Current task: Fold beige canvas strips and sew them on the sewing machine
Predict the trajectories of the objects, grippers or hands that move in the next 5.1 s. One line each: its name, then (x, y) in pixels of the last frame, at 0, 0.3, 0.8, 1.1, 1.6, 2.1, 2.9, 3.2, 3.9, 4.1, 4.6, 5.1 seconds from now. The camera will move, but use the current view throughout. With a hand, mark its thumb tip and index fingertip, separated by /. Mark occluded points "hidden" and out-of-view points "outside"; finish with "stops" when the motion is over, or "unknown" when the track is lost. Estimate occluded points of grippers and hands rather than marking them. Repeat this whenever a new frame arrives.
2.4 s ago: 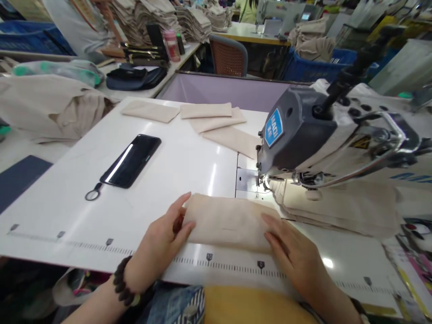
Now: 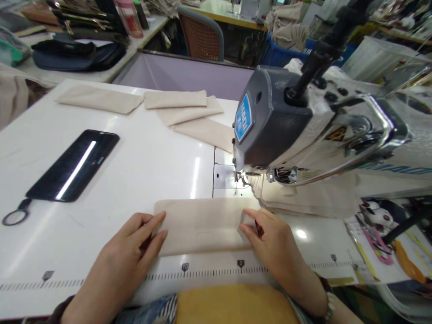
folded beige canvas strip: (205, 225) (204, 226) (207, 224) (203, 225) (214, 209) (225, 174) (225, 170) (226, 170) (222, 157) (222, 152) (222, 148) (193, 191)
left hand: (165, 231)/(167, 216) (164, 230)/(167, 212) (209, 234)/(205, 208) (201, 235)/(187, 198) (213, 230)/(208, 205) (234, 198)/(230, 189) (236, 195)/(232, 184) (235, 197)/(233, 191) (237, 192)/(233, 194) (236, 187)/(235, 186) (235, 185)/(237, 182) (238, 211)/(231, 202)
right hand: (246, 223)/(243, 213) (246, 221)/(244, 211) (212, 241)/(207, 216) (214, 240)/(207, 218) (229, 226)/(221, 208) (249, 208)/(241, 202) (249, 203)/(242, 199) (249, 205)/(245, 204) (250, 196)/(242, 190) (250, 195)/(242, 191) (250, 196)/(242, 193) (266, 192)/(260, 189)

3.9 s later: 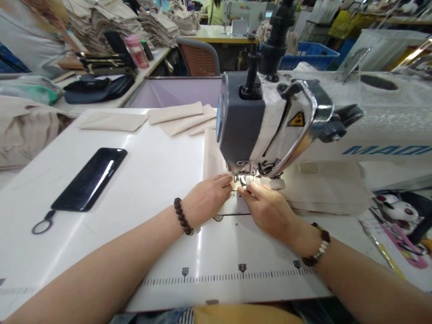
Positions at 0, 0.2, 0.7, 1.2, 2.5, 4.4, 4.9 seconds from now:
folded beige canvas strip: (217, 160) (217, 156) (217, 152) (190, 195) (194, 175) (210, 228) (218, 188)
left hand: (235, 193)/(232, 196) (234, 189)/(233, 188) (232, 187)/(235, 183) (236, 212)/(230, 204) (231, 190)/(236, 190) (186, 229)/(195, 209) (228, 218)/(228, 202)
right hand: (248, 196)/(240, 192) (248, 196)/(240, 192) (248, 196)/(241, 194) (261, 190)/(257, 189) (239, 203)/(239, 188) unknown

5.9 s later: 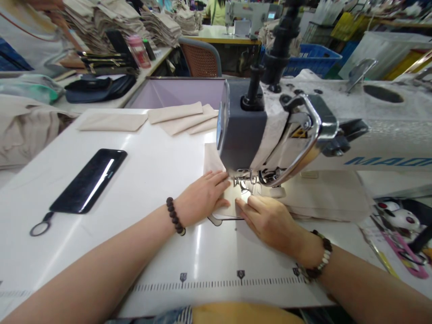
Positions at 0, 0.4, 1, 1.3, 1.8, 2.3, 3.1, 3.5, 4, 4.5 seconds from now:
folded beige canvas strip: (221, 177) (220, 175) (217, 165) (215, 158) (215, 156) (214, 157) (194, 207) (193, 195) (194, 177) (191, 174)
left hand: (230, 202)/(232, 185) (229, 199)/(231, 187) (232, 200)/(232, 199) (231, 191)/(231, 192) (231, 189)/(232, 190) (231, 190)/(231, 189) (235, 226)/(236, 229) (231, 213)/(235, 215) (229, 197)/(234, 191) (227, 194)/(232, 186)
right hand: (243, 212)/(238, 203) (241, 211)/(238, 201) (242, 208)/(238, 200) (242, 207)/(240, 201) (241, 206)/(240, 200) (241, 206)/(240, 201) (244, 229)/(247, 226) (241, 217)/(241, 212) (238, 206)/(238, 193) (238, 207)/(238, 194)

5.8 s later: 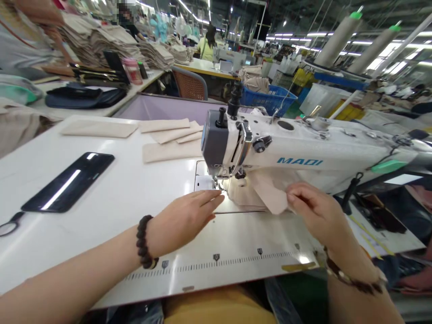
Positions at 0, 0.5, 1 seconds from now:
flat beige canvas piece: (271, 189) (219, 257) (180, 239)
left hand: (213, 211)/(225, 199) (197, 252)/(207, 254) (139, 251)/(162, 249)
right hand: (288, 198)/(286, 207) (250, 310)/(241, 274) (235, 252)/(225, 256)

